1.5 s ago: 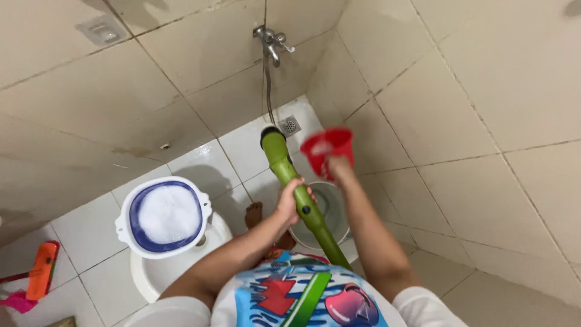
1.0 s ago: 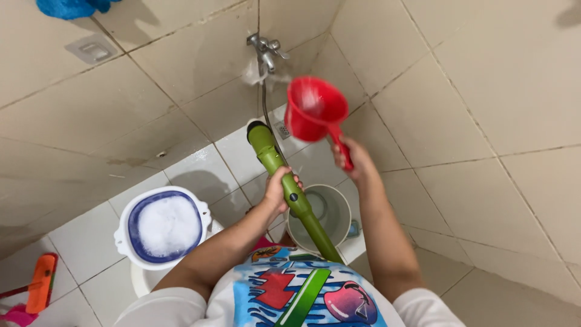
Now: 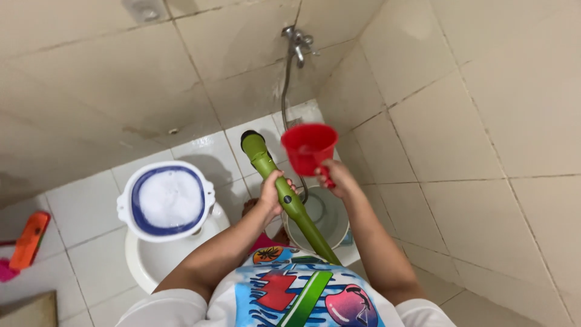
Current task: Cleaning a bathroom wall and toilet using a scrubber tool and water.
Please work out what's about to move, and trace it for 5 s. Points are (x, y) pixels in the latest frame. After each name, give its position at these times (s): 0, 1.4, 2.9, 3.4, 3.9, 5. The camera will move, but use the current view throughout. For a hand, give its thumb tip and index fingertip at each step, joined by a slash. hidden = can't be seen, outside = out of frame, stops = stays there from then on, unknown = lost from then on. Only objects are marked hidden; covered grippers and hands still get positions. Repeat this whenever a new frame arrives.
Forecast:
green long-handled electric scrubber: (288, 199) (213, 274) (306, 247) (307, 240) (312, 232) (298, 152)
red plastic water dipper: (310, 150) (163, 216) (330, 235) (336, 215) stops
left hand: (281, 171)/(285, 176) (188, 257)/(193, 257) (304, 217)/(306, 221) (300, 212)/(303, 214) (309, 206)/(308, 207) (299, 128)/(293, 128)
right hand: (326, 160)/(322, 165) (192, 220)/(194, 220) (337, 248)/(336, 254) (319, 221)/(309, 224) (308, 242)/(309, 244) (292, 168)/(310, 160)

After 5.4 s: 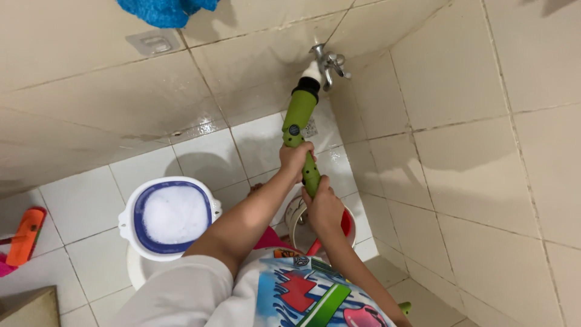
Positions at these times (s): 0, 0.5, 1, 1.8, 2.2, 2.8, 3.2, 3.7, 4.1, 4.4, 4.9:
green long-handled electric scrubber: (310, 172) (312, 174) (300, 173) (299, 173) (297, 172) (296, 169) (298, 170) (290, 166) (286, 163) (287, 166) (287, 168)
left hand: (312, 145)/(308, 144) (316, 151)/(310, 148) (303, 148)/(300, 148) (301, 149)/(302, 146) (300, 149)/(299, 144) (299, 147)/(297, 142) (301, 146)/(299, 142) (295, 144)/(292, 141) (291, 147)/(290, 145) stops
right hand: (302, 190)/(321, 182) (304, 194)/(323, 184) (294, 189)/(309, 178) (285, 105)/(294, 103) (284, 104)/(295, 103) (283, 103)/(294, 99) (286, 101)/(293, 101) (283, 99)/(289, 99) (281, 101)/(290, 101) (285, 102)/(299, 104) (287, 103)/(302, 107)

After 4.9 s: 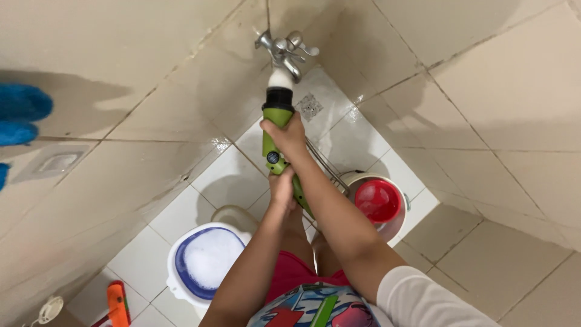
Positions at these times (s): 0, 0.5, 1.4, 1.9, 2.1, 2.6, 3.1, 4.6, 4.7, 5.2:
green long-handled electric scrubber: (296, 186) (292, 188) (289, 186) (283, 184) (283, 180) (288, 184) (287, 185) (288, 187) (286, 184) (289, 188)
left hand: (292, 164)/(292, 160) (290, 165)/(291, 160) (287, 165)/(288, 159) (281, 162)/(281, 157) (281, 160)/(283, 156) (287, 165)/(286, 161) stops

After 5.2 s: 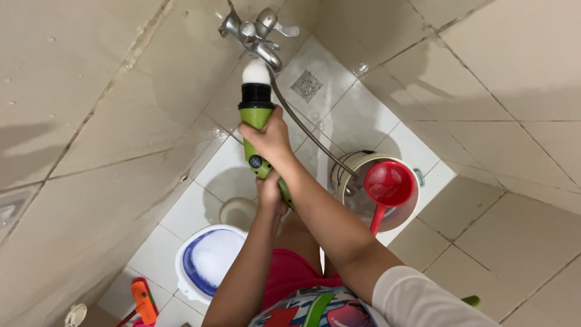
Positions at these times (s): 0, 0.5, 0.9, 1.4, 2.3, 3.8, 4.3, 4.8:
green long-handled electric scrubber: (284, 189) (284, 189) (286, 190) (283, 191) (281, 192) (255, 175) stops
left hand: (279, 166)/(277, 158) (280, 167)/(279, 159) (282, 167)/(279, 159) (278, 168)/(278, 159) (276, 169)/(274, 160) (246, 144)/(245, 137) (245, 142)/(244, 134) (247, 141)/(246, 132)
right hand: (242, 123)/(265, 109) (242, 125)/(266, 111) (242, 125)/(267, 108) (238, 127)/(263, 108) (235, 125)/(258, 111) (219, 81)/(240, 78) (220, 79)/(233, 73) (220, 79)/(242, 72)

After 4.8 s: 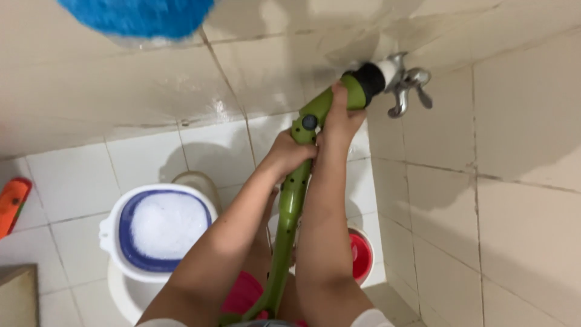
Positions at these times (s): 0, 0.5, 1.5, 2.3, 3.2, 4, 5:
green long-handled electric scrubber: (295, 182) (294, 183) (295, 181) (295, 181) (293, 188) (407, 250) (412, 155)
left hand: (318, 149)/(318, 140) (318, 150)/(316, 142) (319, 149)/(317, 141) (317, 148)/(315, 142) (311, 155)/(309, 149) (433, 212)/(422, 202) (428, 124)/(420, 118)
right hand: (339, 85)/(348, 93) (339, 82)/(346, 90) (339, 81)/(348, 90) (337, 82)/(348, 93) (320, 123)/(343, 117) (406, 254)/(388, 245) (390, 153)/(396, 149)

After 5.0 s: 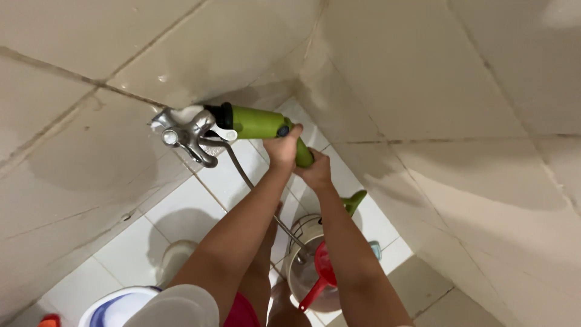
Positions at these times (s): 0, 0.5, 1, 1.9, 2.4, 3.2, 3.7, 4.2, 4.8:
green long-handled electric scrubber: (308, 159) (313, 142) (307, 129) (302, 132) (302, 135) (323, 170) (318, 208) (303, 215) (306, 218)
left hand: (300, 126)/(289, 123) (304, 113)/(293, 111) (303, 109)/(291, 105) (300, 113)/(292, 113) (300, 113)/(290, 112) (310, 141)/(304, 137) (318, 167)/(313, 169) (300, 177)/(295, 178) (305, 181)/(300, 179)
right hand: (290, 166)/(298, 157) (298, 152)/(306, 143) (287, 134)/(293, 117) (282, 139)/(287, 119) (283, 142)/(290, 125) (315, 178)/(321, 166) (308, 221)/(312, 205) (290, 228)/(293, 216) (297, 235)/(300, 216)

